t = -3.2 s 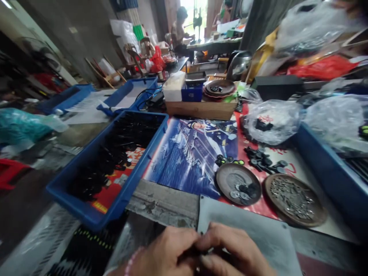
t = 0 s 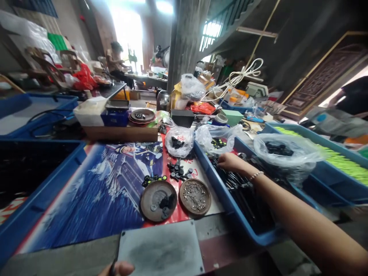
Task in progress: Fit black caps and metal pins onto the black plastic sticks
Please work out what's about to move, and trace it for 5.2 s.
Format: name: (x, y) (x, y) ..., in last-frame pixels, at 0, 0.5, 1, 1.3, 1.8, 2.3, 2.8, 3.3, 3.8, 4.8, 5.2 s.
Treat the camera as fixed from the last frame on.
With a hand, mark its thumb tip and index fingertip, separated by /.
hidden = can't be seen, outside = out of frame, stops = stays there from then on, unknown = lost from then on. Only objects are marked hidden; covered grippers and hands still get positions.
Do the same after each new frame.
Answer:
black plastic stick: hidden hidden (138, 270) (128, 266) outside outside outside outside outside outside outside
black plastic stick: hidden hidden (181, 218) (150, 240) (120, 270) outside outside outside outside outside outside
right hand: (213, 163)/(215, 163) (208, 159)/(211, 159) (184, 201)/(192, 212) (145, 243)/(149, 236) (123, 258)/(127, 269) outside (125, 275)/outside (134, 273)/outside outside (172, 189)/(174, 189) (174, 179)/(175, 180)

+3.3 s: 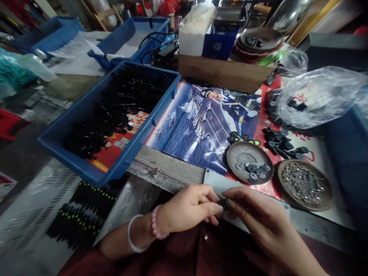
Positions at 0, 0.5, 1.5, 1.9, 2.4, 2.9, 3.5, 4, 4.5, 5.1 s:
black plastic stick: (217, 204) (230, 215) (224, 229) (206, 220) (222, 214) (237, 222) (231, 216) (230, 222) hidden hidden
black plastic stick: (221, 207) (233, 217) (228, 232) (210, 222) (226, 217) (241, 224) (234, 218) (232, 223) hidden hidden
black round cap with stem: hidden hidden hidden hidden (239, 202) (249, 213) (251, 210) (238, 215) (226, 219) (229, 209)
left hand: (231, 208)/(219, 208) (239, 217)/(232, 215) (232, 242)/(225, 236) (222, 227)/(207, 224) (236, 219)/(223, 219) (257, 228)/(237, 226) (245, 222)/(233, 222) (247, 233)/(234, 226) (230, 232)/(225, 197) (232, 218)/(230, 194)
right hand: (229, 202)/(221, 198) (242, 212)/(235, 210) (273, 153)/(269, 153) (267, 142)/(268, 144) (247, 206)/(236, 193) (255, 205)/(243, 208) (260, 198)/(246, 202) unknown

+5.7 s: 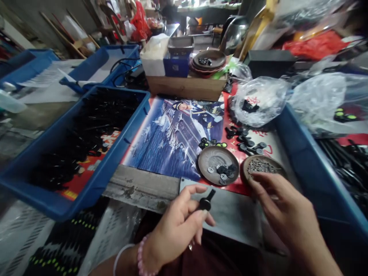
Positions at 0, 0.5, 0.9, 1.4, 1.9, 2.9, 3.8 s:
black plastic stick: hidden hidden hidden (198, 214) (199, 211) (195, 229) (193, 231)
black plastic stick: hidden hidden hidden (198, 216) (199, 213) (196, 231) (193, 234)
black round cap with stem: (206, 202) (212, 207) (212, 203) (208, 204) (206, 205) (208, 217) (203, 223)
small metal pin: hidden hidden (250, 197) (209, 211) (206, 211) (207, 226) (200, 232)
left hand: (208, 210)/(206, 194) (216, 212)/(213, 203) (215, 208)/(211, 203) (204, 213)/(209, 200) (199, 216)/(205, 200) (201, 230)/(208, 219) (201, 238)/(202, 228)
right hand: (250, 183)/(248, 178) (265, 177)/(264, 180) (252, 197)/(252, 202) (214, 214)/(214, 221) (208, 214)/(214, 227) (208, 229)/(203, 204) (194, 230)/(197, 211)

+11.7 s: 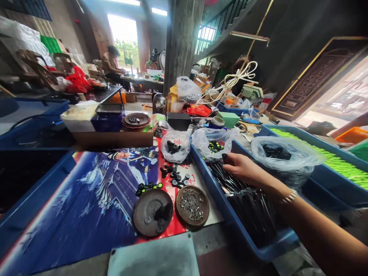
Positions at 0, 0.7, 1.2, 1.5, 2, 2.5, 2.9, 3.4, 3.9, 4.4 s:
black plastic stick: (226, 160) (189, 207) outside outside outside outside outside outside outside outside
small round washer: hidden hidden hidden hidden hidden (143, 230) outside outside stops
right hand: (218, 165)/(221, 169) outside unknown

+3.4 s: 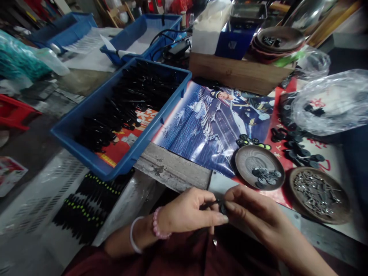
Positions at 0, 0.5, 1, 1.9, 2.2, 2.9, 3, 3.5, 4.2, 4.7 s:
black plastic stick: (207, 205) (212, 197) (215, 200) (222, 210) (226, 214) (229, 218) (224, 214) (215, 212) (221, 203) (226, 214)
black plastic stick: (219, 210) (208, 219) (216, 212) (226, 213) (229, 216) (234, 223) (229, 218) (218, 215) (225, 206) (229, 217)
left hand: (229, 220)/(216, 218) (216, 194)/(214, 201) (215, 196)/(219, 203) (230, 216)/(222, 214) (235, 216)/(230, 219) (237, 219)/(226, 220) (236, 219)/(222, 219) (223, 217)/(212, 215) (232, 208)/(224, 210) (238, 219)/(227, 220)
right hand: (226, 202)/(228, 211) (230, 203)/(234, 205) (229, 203)/(233, 209) (233, 211)/(230, 212) (232, 213)/(227, 214) (244, 226)/(235, 212) (271, 214)/(257, 201) unknown

